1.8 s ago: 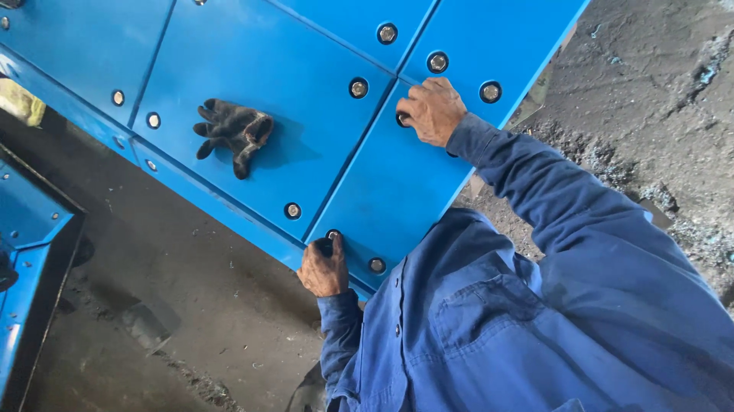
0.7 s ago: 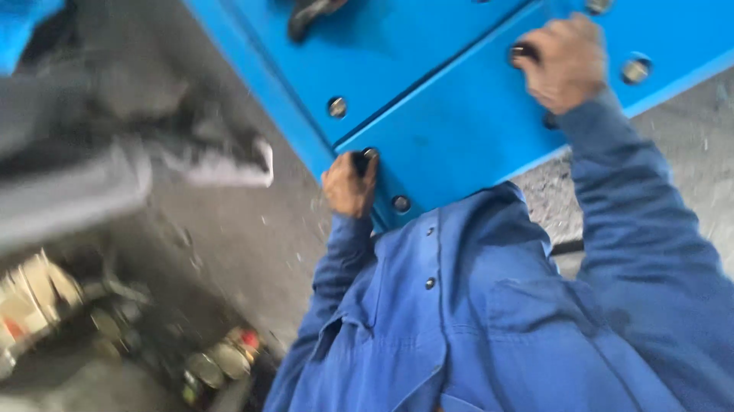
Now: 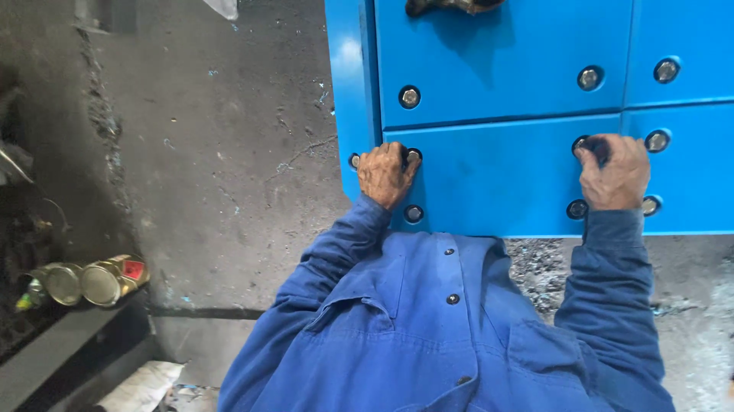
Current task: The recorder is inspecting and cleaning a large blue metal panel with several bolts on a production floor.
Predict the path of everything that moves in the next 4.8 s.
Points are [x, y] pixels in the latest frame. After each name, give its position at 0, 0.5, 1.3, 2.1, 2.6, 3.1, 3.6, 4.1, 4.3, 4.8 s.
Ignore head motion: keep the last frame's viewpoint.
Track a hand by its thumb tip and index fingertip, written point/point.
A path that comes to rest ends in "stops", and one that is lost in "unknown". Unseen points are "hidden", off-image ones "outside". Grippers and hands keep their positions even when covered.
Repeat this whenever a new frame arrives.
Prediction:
silver hex bolt: [413, 156] [423, 154] [428, 160] [430, 168] [429, 173] stops
silver hex bolt: [583, 148] [587, 156] [590, 163] [590, 156] [593, 157] [594, 153] [593, 152] [599, 159] [596, 160] [594, 164]
left hand: [415, 155]/[399, 158] [425, 159]/[411, 153] [430, 166]/[417, 157] [429, 172]/[425, 165] [428, 174]/[419, 170] [429, 175]/[421, 170] [429, 178]/[418, 172] [429, 176]/[424, 175] stops
right hand: [580, 152]/[593, 144] [585, 161]/[593, 154] [583, 167]/[590, 162] [585, 163]/[594, 156] [591, 160]/[603, 157] [592, 158]/[605, 154] [591, 158]/[599, 154] [594, 161]/[606, 164] [593, 164]/[603, 161] [591, 167]/[601, 169]

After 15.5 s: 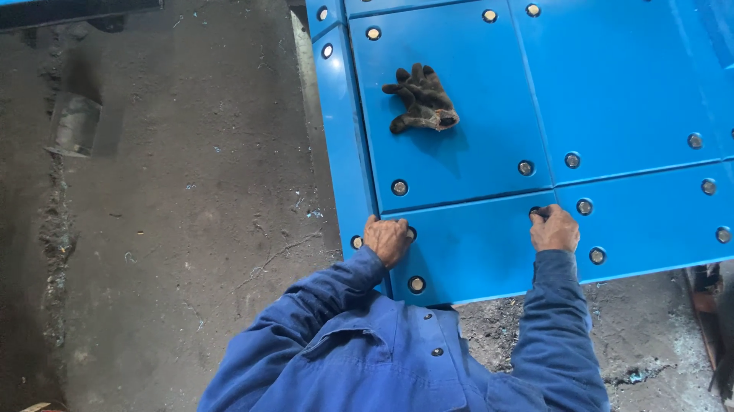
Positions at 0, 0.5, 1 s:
left hand: [409, 239]/[401, 234] [411, 237]/[404, 232] [425, 228]/[420, 219]

